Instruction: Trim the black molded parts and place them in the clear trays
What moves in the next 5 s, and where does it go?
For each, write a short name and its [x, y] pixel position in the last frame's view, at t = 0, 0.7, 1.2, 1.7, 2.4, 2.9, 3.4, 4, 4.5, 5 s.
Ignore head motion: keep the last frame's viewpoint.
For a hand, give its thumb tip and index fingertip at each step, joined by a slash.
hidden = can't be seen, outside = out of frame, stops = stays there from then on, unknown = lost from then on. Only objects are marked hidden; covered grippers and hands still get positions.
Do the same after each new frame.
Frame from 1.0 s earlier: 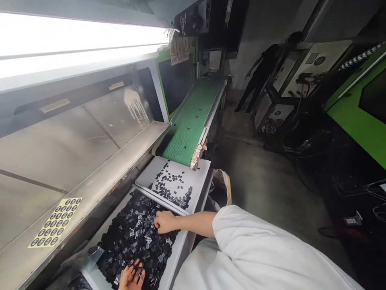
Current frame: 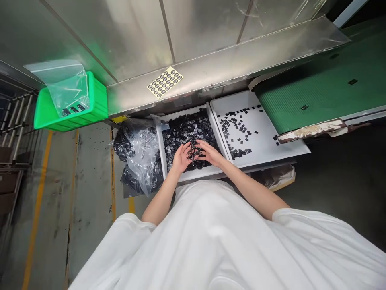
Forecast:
bunch of black plastic runner scraps: [193, 151] [201, 151] [206, 152] [208, 153] [207, 156] [207, 157] [207, 156] [203, 146] [221, 144] [216, 141]
left hand: [183, 144]/[191, 142] [195, 146]/[197, 143] [182, 142]/[186, 141] [193, 147]/[194, 146] [208, 157]/[204, 157] [208, 159]/[206, 159] [200, 163]/[198, 163] [176, 159]/[176, 158] [190, 165]/[188, 166] [182, 159]/[184, 162]
right hand: [199, 145]/[195, 141] [208, 149]/[207, 143] [210, 149]/[205, 143] [210, 147]/[203, 146] [207, 149]/[200, 147] [207, 151]/[203, 149] [208, 148]/[204, 149] [200, 140]/[199, 140] [219, 137]/[216, 140] [218, 136]/[215, 138]

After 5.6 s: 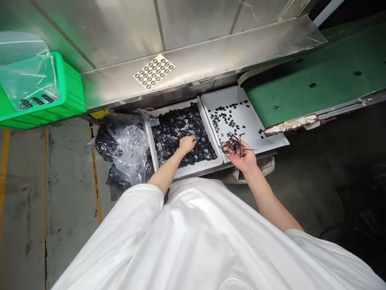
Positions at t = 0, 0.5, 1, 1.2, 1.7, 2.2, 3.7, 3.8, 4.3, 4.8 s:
bunch of black plastic runner scraps: [234, 146] [231, 147] [233, 146] [232, 148] [231, 149] [226, 143] hidden hidden hidden hidden
small clump of black runner scraps: hidden hidden hidden hidden hidden [173, 136] [235, 158] [245, 160] [263, 169] hidden
left hand: [196, 141]/[195, 143] [206, 150]/[206, 150] [189, 135]/[190, 133] [185, 133]/[185, 128] [185, 133]/[187, 133] [178, 128]/[178, 132] [243, 157]/[232, 156] [253, 158]/[241, 158] [265, 174]/[263, 168] [238, 184]/[238, 181]
right hand: [237, 139]/[232, 140] [232, 140]/[229, 140] [233, 139]/[230, 139] [234, 141]/[230, 142] [233, 142]/[230, 143] [227, 136]/[223, 137] [264, 164]/[261, 166] [264, 168]/[261, 170] [261, 215]/[259, 216] [258, 212]/[256, 215]

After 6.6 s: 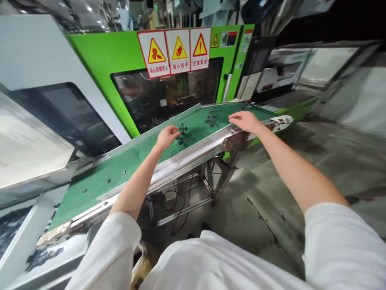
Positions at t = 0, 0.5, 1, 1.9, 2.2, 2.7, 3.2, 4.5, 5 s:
black molded sprue with parts: [182, 134] [180, 136] [165, 138] hidden hidden hidden hidden outside outside
black molded sprue with parts: [212, 120] [211, 121] [195, 119] outside hidden hidden outside outside outside
left hand: [179, 135]/[179, 132] [181, 137]/[179, 139] [170, 134]/[166, 137] unknown
right hand: [230, 122]/[229, 120] [213, 123]/[216, 122] [203, 116]/[201, 119] unknown

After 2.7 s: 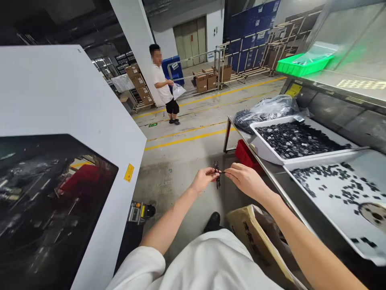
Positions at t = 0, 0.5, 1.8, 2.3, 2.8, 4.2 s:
black molded sprue with parts: [217, 174] [240, 130] [289, 121] [289, 121] [282, 119] [291, 121]
black molded sprue with parts: [219, 173] [245, 131] [297, 120] [295, 117] [285, 115] [295, 120]
left hand: [222, 173]/[220, 173] [245, 129]/[244, 132] [297, 117]/[297, 120] [293, 117]/[292, 122] [287, 117]/[283, 122] [295, 121]/[295, 120]
right hand: [226, 172]/[223, 175] [258, 121]/[252, 126] [315, 107]/[309, 120] [314, 118]/[316, 122] [286, 112]/[286, 118] [317, 117]/[309, 123]

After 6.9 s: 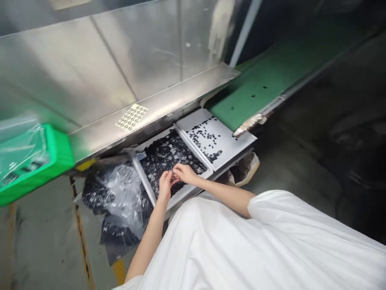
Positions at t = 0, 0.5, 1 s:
black molded sprue with parts: [174, 174] [231, 163] hidden
black molded sprue with parts: [175, 174] [233, 162] hidden
left hand: [174, 170]/[172, 174] [195, 163]/[194, 166] [199, 172]/[196, 174]
right hand: [175, 170]/[173, 172] [234, 162]/[230, 161] [235, 197]/[237, 200]

